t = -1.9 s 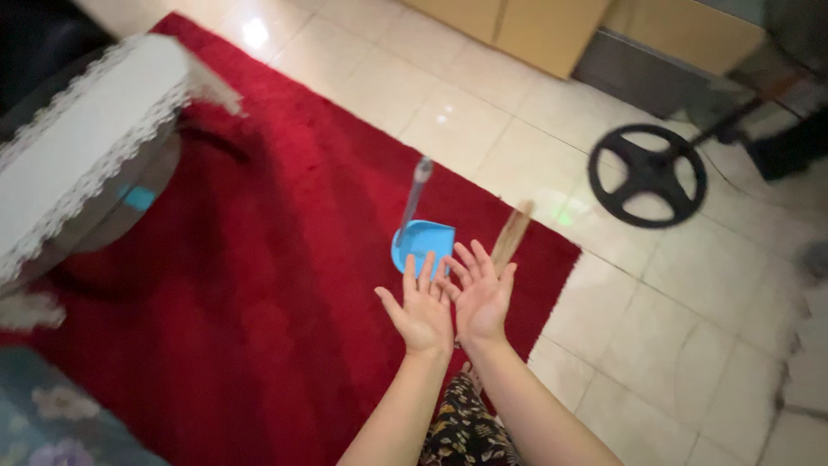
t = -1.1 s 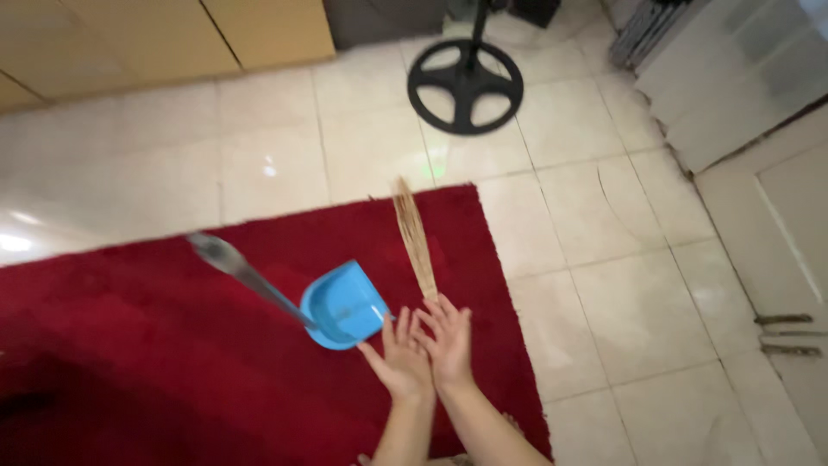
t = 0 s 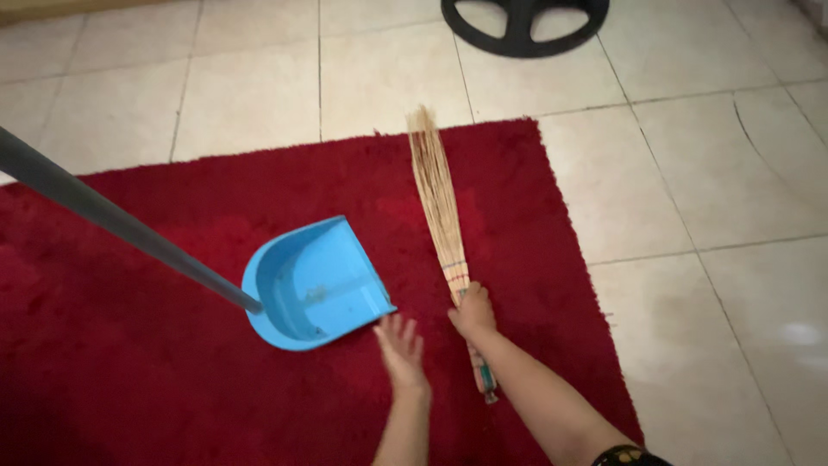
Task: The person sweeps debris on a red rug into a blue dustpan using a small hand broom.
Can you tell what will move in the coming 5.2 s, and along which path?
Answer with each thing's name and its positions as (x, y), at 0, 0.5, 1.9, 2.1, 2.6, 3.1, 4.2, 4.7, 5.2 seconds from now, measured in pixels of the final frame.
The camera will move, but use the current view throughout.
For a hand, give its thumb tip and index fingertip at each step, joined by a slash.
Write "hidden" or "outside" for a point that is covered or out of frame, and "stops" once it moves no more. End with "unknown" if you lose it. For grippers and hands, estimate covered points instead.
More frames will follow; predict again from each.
straw hand broom: (452, 252) (582, 247) (603, 261) (516, 286) (539, 248) (587, 233) (521, 293) (576, 300) (679, 314)
left hand: (374, 330)/(386, 316) (239, 254)/(176, 306) (373, 260)/(332, 265) (413, 267)/(374, 261) (443, 280)/(413, 272) (444, 281)/(421, 273) (457, 283)/(439, 282) (457, 282)/(441, 277) (457, 289)/(446, 283)
right hand: (452, 311)/(470, 290) (561, 274)/(591, 290) (558, 309)/(571, 328) (495, 345)/(520, 335) (509, 298)/(530, 295) (538, 265)/(547, 278) (513, 346)/(532, 333) (566, 357)/(597, 356) (645, 341)/(677, 361)

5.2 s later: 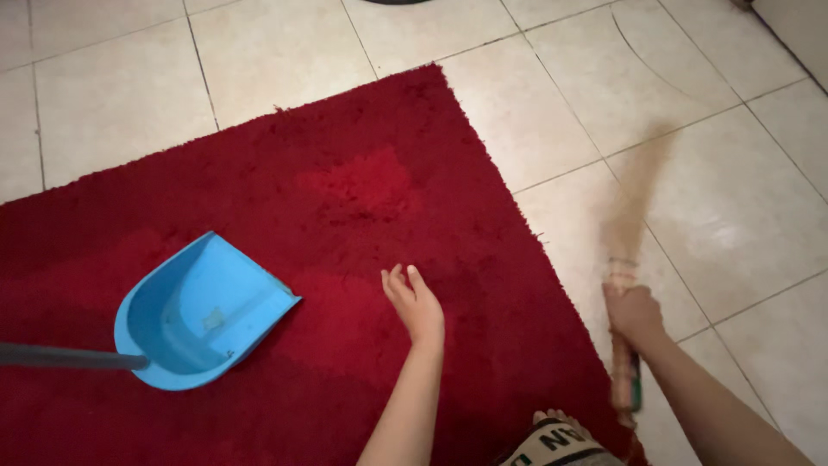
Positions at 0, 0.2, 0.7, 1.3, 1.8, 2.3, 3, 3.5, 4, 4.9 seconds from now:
straw hand broom: (622, 256) (475, 300) (463, 261) (372, 252) (374, 248) (397, 283) (434, 267) (393, 333) (458, 226) (379, 283)
blue long-handled dustpan: (202, 313) (202, 313) (202, 313) (202, 313) (202, 313) (202, 313) (202, 313) (175, 344) (122, 353) (122, 365)
left hand: (410, 269)/(399, 265) (420, 270)/(409, 267) (465, 275)/(490, 284) (370, 272)/(378, 279) (379, 259)/(388, 266) (411, 303)/(412, 302) (260, 272)/(244, 295) (18, 366)/outside outside (69, 334)/(15, 409)
right hand: (600, 280)/(631, 292) (522, 341)/(549, 336) (495, 297)/(497, 332) (494, 310)/(482, 327) (492, 318)/(477, 330) (487, 317)/(474, 326) (461, 341)/(462, 322) (428, 373)/(433, 361) (461, 262)/(461, 276) (413, 323)/(415, 322)

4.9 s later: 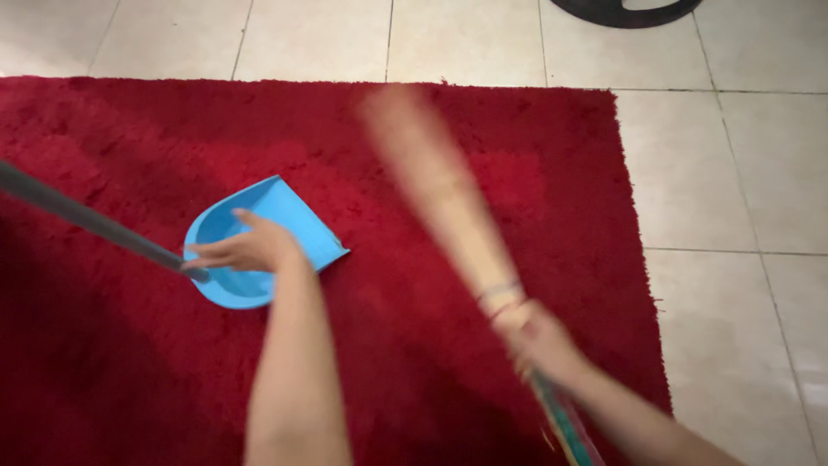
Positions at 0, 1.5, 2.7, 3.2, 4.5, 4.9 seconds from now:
straw hand broom: (489, 274) (666, 254) (529, 265) (397, 234) (507, 255) (549, 295)
left hand: (233, 209)/(182, 250) (465, 274)/(439, 268) (517, 275)/(536, 292) (423, 246)/(433, 256) (491, 271)/(495, 281) (525, 309)/(516, 318)
right hand: (508, 327)/(510, 327) (633, 263)/(622, 271) (529, 304)/(530, 312) (542, 330)/(537, 323) (545, 330)/(534, 324) (535, 332)/(522, 324)

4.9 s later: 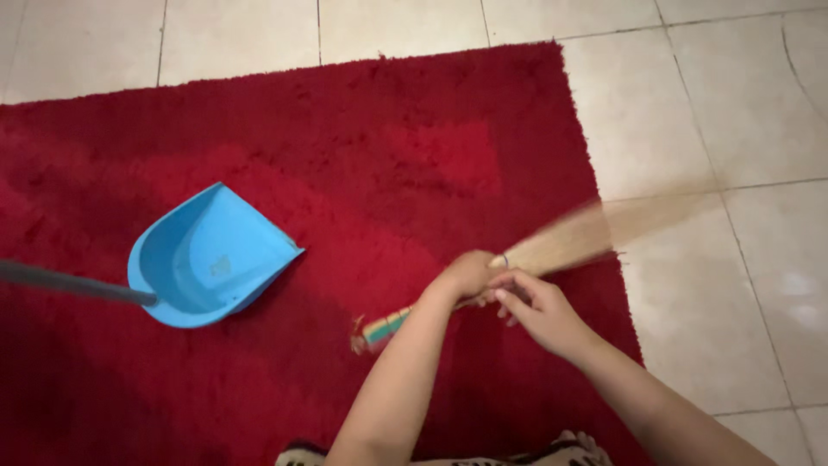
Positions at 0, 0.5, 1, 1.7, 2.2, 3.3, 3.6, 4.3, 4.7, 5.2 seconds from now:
straw hand broom: (517, 259) (506, 243) (469, 229) (398, 214) (436, 220) (541, 292) (464, 291) (474, 263) (647, 260) (524, 292)
left hand: (497, 276)/(489, 286) (476, 245)/(474, 261) (455, 242)/(460, 260) (421, 226)/(430, 242) (441, 236)/(444, 252) (514, 316)/(518, 333) (480, 304)/(486, 308) (498, 280)/(490, 281) (488, 272)/(457, 272) (491, 267)/(453, 263)
right hand: (500, 298)/(488, 291) (509, 304)/(498, 300) (507, 301)/(496, 296) (502, 306)/(492, 302) (503, 309)/(493, 305) (491, 307)/(481, 301) (493, 308)/(480, 303) (512, 317)/(505, 269) (626, 304)/(654, 282) (562, 326)/(569, 333)

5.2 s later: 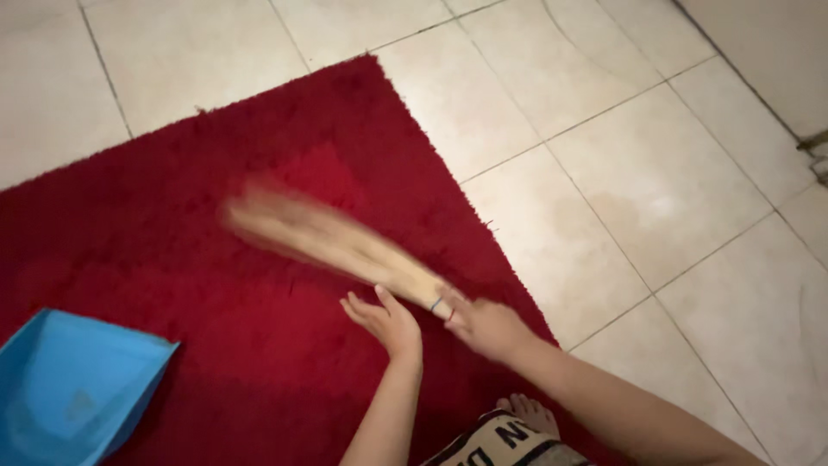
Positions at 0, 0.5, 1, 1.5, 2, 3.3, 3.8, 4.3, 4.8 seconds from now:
straw hand broom: (420, 287) (446, 242) (476, 190) (507, 140) (428, 168) (425, 224) (445, 291) (496, 270) (371, 283)
left hand: (378, 279)/(343, 288) (383, 276)/(344, 278) (383, 276)/(344, 276) (383, 281)/(347, 283) (389, 283)/(353, 284) (385, 281)/(355, 278) (385, 281)/(356, 278) (389, 278)/(360, 276) (365, 285)/(374, 279)
right hand: (462, 306)/(472, 308) (471, 268)/(475, 270) (481, 214)/(493, 191) (497, 170)/(514, 153) (439, 198)/(442, 193) (444, 255)/(448, 245) (485, 302)/(484, 273) (523, 306)/(525, 274) (414, 341)/(399, 289)

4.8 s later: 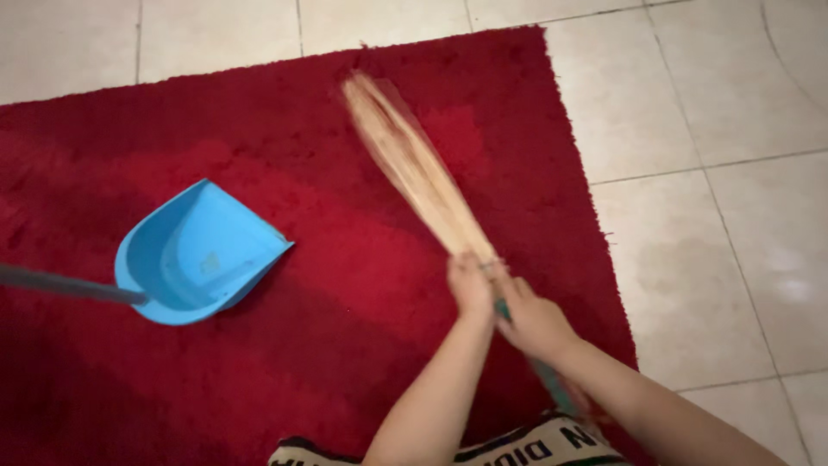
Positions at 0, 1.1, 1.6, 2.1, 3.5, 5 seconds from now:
straw hand broom: (474, 249) (488, 254) (509, 247) (416, 226) (521, 188) (600, 200)
left hand: (466, 249)/(473, 247) (471, 257)/(483, 258) (499, 248)/(500, 256) (409, 223)/(404, 222) (420, 224)/(416, 229) (439, 227)/(434, 233)
right hand: (500, 317)/(500, 263) (508, 302)/(505, 262) (514, 292)/(516, 257) (453, 292)/(445, 242) (530, 249)/(548, 211) (593, 282)/(621, 253)

